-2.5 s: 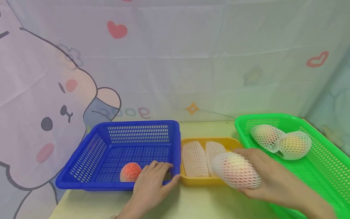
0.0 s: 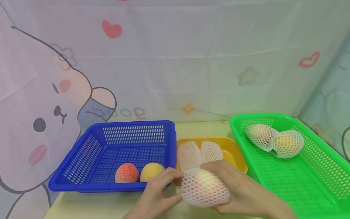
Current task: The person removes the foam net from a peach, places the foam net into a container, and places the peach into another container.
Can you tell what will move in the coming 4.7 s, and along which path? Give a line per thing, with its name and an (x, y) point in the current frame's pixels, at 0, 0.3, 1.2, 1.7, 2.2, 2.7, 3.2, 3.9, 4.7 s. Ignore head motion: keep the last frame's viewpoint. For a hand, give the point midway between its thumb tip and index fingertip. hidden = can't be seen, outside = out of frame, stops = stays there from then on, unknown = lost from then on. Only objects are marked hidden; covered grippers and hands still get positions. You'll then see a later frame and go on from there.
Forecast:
red and yellow peach: (208, 187) (207, 187) (200, 191) (197, 191) (193, 189) (190, 187) (187, 184) (185, 182) (183, 180)
white foam net: (205, 187) (203, 187) (197, 192) (196, 191) (196, 191) (194, 189) (192, 186) (192, 183) (193, 180)
left hand: (184, 182) (185, 182) (189, 188) (189, 187) (189, 189) (187, 187) (182, 185) (180, 183) (178, 181)
right hand: (203, 182) (201, 182) (195, 186) (196, 183) (197, 183) (198, 182) (202, 178) (206, 176) (210, 174)

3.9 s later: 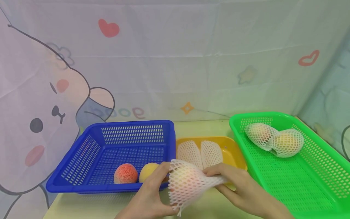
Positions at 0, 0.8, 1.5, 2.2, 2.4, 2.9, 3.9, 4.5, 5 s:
red and yellow peach: (184, 182) (183, 180) (180, 178) (177, 174) (176, 173) (169, 166) (162, 160) (145, 154) (127, 154)
white foam net: (192, 184) (193, 180) (196, 178) (200, 171) (203, 169) (208, 155) (220, 145) stops
left hand: (179, 183) (178, 181) (176, 176) (174, 172) (173, 170) (168, 164) (161, 159) (145, 154) (129, 153)
right hand: (205, 176) (209, 174) (213, 172) (219, 165) (221, 162) (228, 156) stops

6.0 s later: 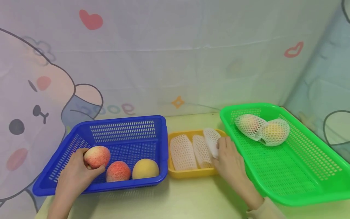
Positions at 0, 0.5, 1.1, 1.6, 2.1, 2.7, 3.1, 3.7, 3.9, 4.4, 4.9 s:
red and yellow peach: (97, 158) (99, 161) (101, 165) (102, 166) (99, 168) (94, 172) (95, 172) (98, 163) (96, 170) stops
white foam net: (213, 142) (212, 144) (210, 147) (210, 147) (211, 147) (213, 145) (213, 145) (213, 145) (214, 145) (215, 146) (218, 149)
left hand: (101, 156) (102, 159) (103, 160) (104, 158) (104, 156) (103, 156) (104, 156) (101, 151) (101, 151) (108, 152) (113, 151)
right hand: (213, 149) (206, 144) (205, 151) (204, 155) (204, 152) (208, 148) (210, 146) (210, 145) (211, 145) (212, 146) (215, 145)

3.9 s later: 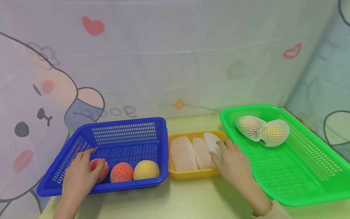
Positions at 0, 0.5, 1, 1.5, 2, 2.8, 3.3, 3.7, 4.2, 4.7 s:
left hand: (103, 152) (110, 153) (114, 153) (126, 155) (141, 156) (156, 157) (161, 159) (164, 160) (168, 161) (170, 161)
right hand: (211, 146) (212, 146) (215, 146) (224, 147) (233, 147) (246, 148) (252, 149) (255, 148) (258, 143) (262, 134)

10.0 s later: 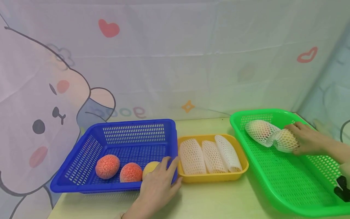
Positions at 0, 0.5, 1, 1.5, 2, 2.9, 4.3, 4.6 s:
yellow peach in foam net: (286, 141) (287, 139) (288, 139) (289, 137) (287, 141) (284, 143) (276, 154) (272, 157)
right hand: (280, 139) (282, 138) (282, 138) (282, 137) (278, 142) (277, 144) (266, 154) (263, 157)

